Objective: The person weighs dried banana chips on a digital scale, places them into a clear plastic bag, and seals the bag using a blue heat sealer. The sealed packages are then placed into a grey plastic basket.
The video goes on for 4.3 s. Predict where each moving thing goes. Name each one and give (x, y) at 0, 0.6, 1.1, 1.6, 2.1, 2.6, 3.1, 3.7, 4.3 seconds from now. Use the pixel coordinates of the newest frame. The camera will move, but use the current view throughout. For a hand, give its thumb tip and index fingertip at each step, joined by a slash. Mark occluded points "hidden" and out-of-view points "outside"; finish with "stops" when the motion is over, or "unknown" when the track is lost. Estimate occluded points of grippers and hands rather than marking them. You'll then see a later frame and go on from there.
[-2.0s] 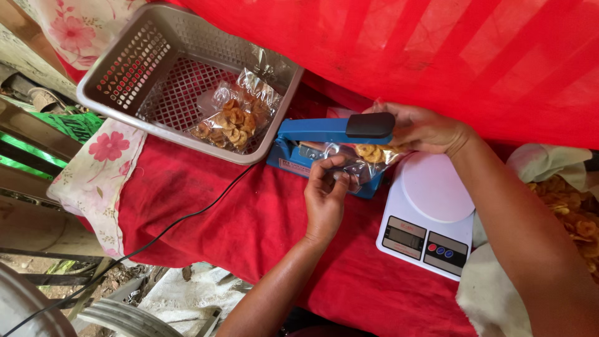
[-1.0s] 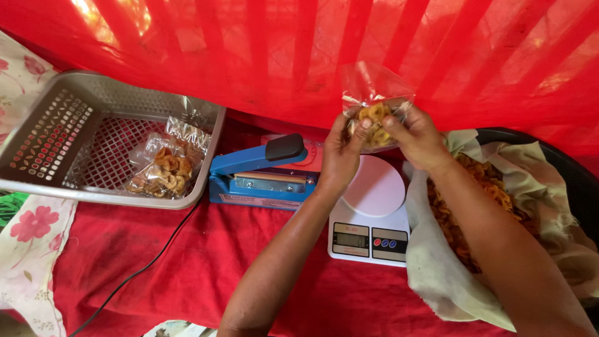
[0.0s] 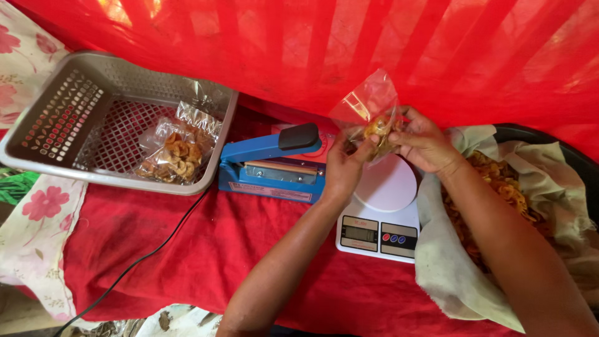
clear plastic bag of banana chips: (373, 119) (342, 165) (294, 160) (287, 160) (289, 160) (287, 159) (277, 134) (280, 137) (281, 139)
left hand: (374, 139)/(367, 132) (317, 185)/(294, 171) (287, 187)/(286, 175) (289, 185)/(282, 179) (291, 185)/(282, 178) stops
right hand: (394, 134)/(390, 111) (359, 154)/(341, 126) (284, 123)/(273, 120) (275, 125)/(270, 119) (277, 124)/(272, 123) (286, 98)/(274, 93) (283, 155)/(264, 146) (289, 155)/(270, 150) (292, 158)/(270, 153)

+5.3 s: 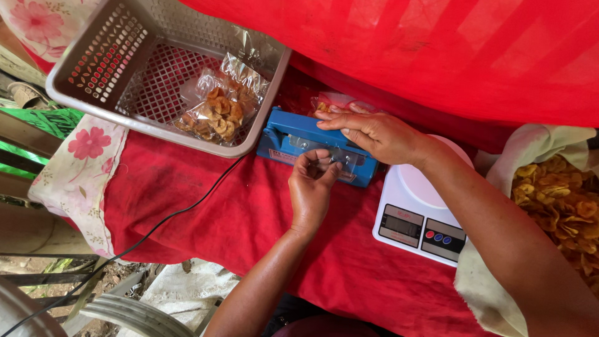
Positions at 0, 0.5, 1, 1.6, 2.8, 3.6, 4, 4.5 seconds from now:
clear plastic bag of banana chips: (332, 109) (333, 109) (333, 109) (333, 109) (335, 133) (340, 99) (333, 101) (335, 138)
blue heat sealer arm with black grip: (320, 129) (320, 129) (321, 129) (321, 129) (329, 117) stops
right hand: (342, 134)/(321, 127) (343, 133)/(321, 126) (342, 133)/(321, 126) (343, 133)/(322, 126) (346, 118)/(340, 114) (355, 101)/(347, 89) (356, 102)/(344, 95) (365, 74)/(353, 66)

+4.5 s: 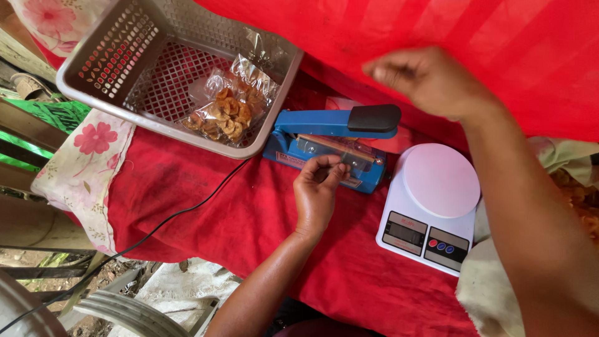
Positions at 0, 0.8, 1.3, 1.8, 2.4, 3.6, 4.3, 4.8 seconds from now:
clear plastic bag of banana chips: (344, 141) (343, 148) (342, 142) (343, 145) (343, 145) (338, 114) stops
blue heat sealer arm with black grip: (339, 122) (332, 129) (334, 123) (334, 126) (334, 127) (330, 133) stops
right hand: (378, 80)/(366, 72) (349, 134)/(331, 117) (338, 117)/(321, 100) (343, 125)/(327, 108) (346, 127)/(330, 109) (351, 135)/(337, 122) stops

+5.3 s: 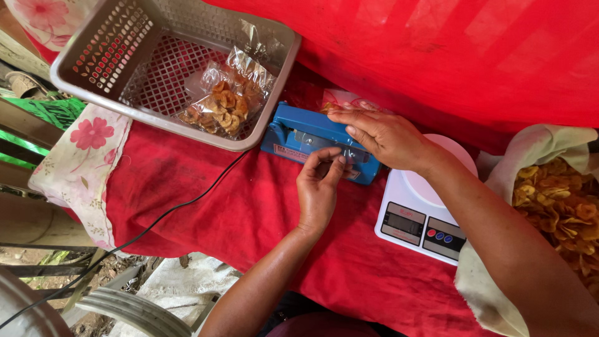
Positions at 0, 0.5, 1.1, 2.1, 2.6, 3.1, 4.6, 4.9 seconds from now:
clear plastic bag of banana chips: (337, 108) (336, 108) (337, 108) (336, 107) (336, 106) (336, 105) (455, 101) (448, 117)
blue heat sealer arm with black grip: (326, 125) (325, 125) (326, 125) (325, 125) (325, 125) (325, 125) (329, 114) (329, 114)
left hand: (340, 160)/(340, 151) (340, 159)/(339, 150) (338, 159)/(339, 151) (336, 156)/(337, 149) (336, 157)/(336, 149) (336, 157)/(336, 150) (459, 126)/(456, 103) (446, 124)/(446, 113)
right hand: (349, 132)/(332, 117) (349, 132)/(332, 117) (350, 132)/(333, 117) (349, 132)/(332, 117) (349, 132)/(332, 117) (349, 130)/(333, 112) (526, 95)/(522, 74) (459, 129)/(454, 118)

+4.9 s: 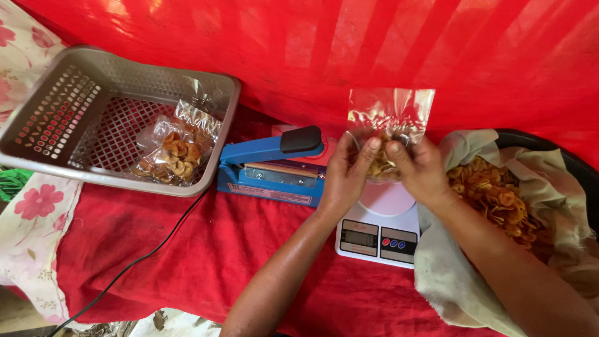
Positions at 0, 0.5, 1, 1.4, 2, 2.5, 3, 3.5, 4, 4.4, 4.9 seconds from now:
clear plastic bag of banana chips: (387, 136) (380, 145) (302, 72) (182, 147) stops
empty clear plastic bag: hidden hidden hidden hidden (338, 154) (382, 132) (397, 144) (401, 168) (375, 140) (387, 171) (388, 158)
left hand: (375, 144)/(375, 135) (368, 148)/(369, 146) (358, 147)/(370, 145) (385, 168)/(388, 169) (388, 171)/(387, 172) (388, 169)/(381, 163) (372, 154)/(374, 154) (374, 148)/(369, 154) (376, 151)/(371, 140) (387, 162)/(374, 168) (387, 175)/(386, 157)
right hand: (390, 146)/(385, 138) (381, 153)/(377, 146) (293, 56)/(292, 50) (341, 79)/(339, 83) (345, 149)/(344, 145) (392, 115)/(395, 122) (434, 128)/(423, 136) (386, 146)/(381, 141) (398, 131)/(393, 133) (403, 153)/(395, 140) (405, 133)/(402, 127)

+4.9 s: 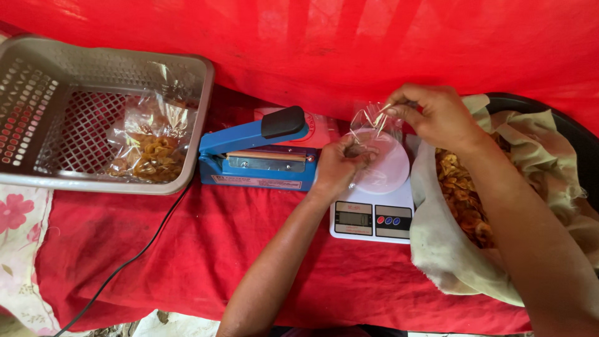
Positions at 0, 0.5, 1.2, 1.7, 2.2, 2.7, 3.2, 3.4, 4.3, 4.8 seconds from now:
empty clear plastic bag: (373, 139) (386, 148) (391, 139) (397, 146) stops
dried banana chip: hidden hidden hidden hidden hidden hidden hidden hidden (461, 126) (419, 119)
left hand: (373, 156)/(372, 137) (385, 163)/(380, 141) (387, 164)/(381, 142) (388, 169)/(382, 144) (385, 163)/(381, 144) (387, 163)/(384, 148) (388, 162)/(385, 147) (388, 162)/(385, 147) (386, 166)/(383, 148) (387, 169)/(380, 147)
right hand: (391, 111)/(387, 104) (406, 147)/(400, 136) (443, 168)/(455, 163) (473, 120)/(466, 113) (469, 114)/(468, 106) (476, 150)/(464, 141) (472, 149)/(467, 141) (469, 155)/(471, 147) (479, 130)/(469, 119) (432, 125)/(432, 114)

